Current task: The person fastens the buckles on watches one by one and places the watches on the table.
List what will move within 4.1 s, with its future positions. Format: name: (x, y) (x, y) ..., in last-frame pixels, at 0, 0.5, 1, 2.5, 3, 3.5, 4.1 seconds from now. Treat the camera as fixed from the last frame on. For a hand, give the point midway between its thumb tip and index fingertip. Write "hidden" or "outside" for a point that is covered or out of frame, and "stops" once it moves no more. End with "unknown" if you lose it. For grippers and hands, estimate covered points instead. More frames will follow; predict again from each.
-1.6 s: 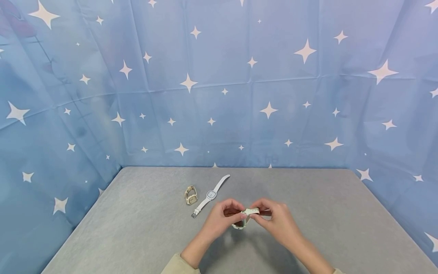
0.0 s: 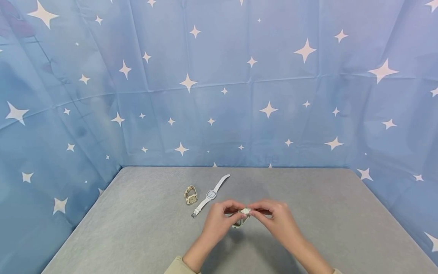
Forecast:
left hand: (253, 212) (253, 215) (251, 211) (246, 214) (240, 212) stops

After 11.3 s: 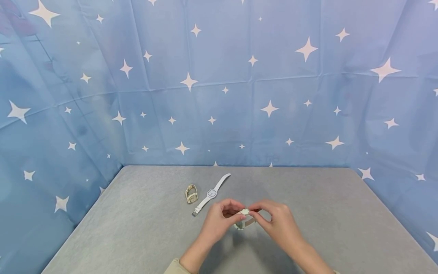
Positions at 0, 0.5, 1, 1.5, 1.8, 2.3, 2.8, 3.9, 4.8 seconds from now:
pale green watch: (244, 219) (244, 219) (244, 218) (245, 220) (246, 221) (247, 221) (246, 218) (244, 213) (246, 211)
left hand: (251, 213) (252, 212) (249, 209) (250, 211) (250, 211) (250, 211) (248, 208) stops

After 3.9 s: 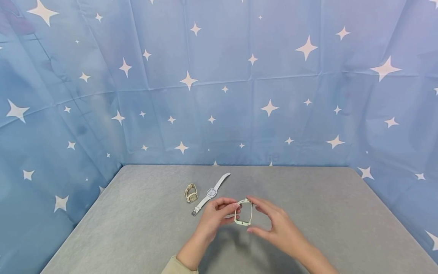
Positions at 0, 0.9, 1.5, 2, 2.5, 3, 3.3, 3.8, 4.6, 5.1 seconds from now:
pale green watch: (244, 212) (245, 210) (246, 208) (246, 207) (247, 205) (255, 195) (261, 188) (266, 184) (269, 188) (269, 190)
right hand: (253, 214) (254, 210) (255, 205) (258, 202) (260, 200) (267, 191) (273, 184) (277, 180) (280, 184) (281, 185)

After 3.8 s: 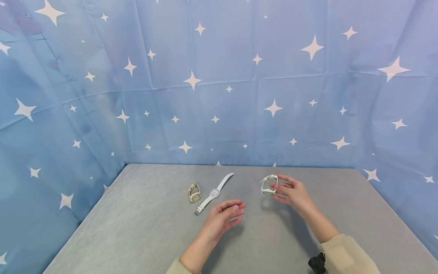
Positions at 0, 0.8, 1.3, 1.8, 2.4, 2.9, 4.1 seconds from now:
left hand: (246, 204) (244, 205) (244, 206) (244, 205) (241, 200) (232, 192) (217, 197)
right hand: (281, 181) (284, 185) (285, 186) (286, 188) (288, 186) (289, 182) (287, 182)

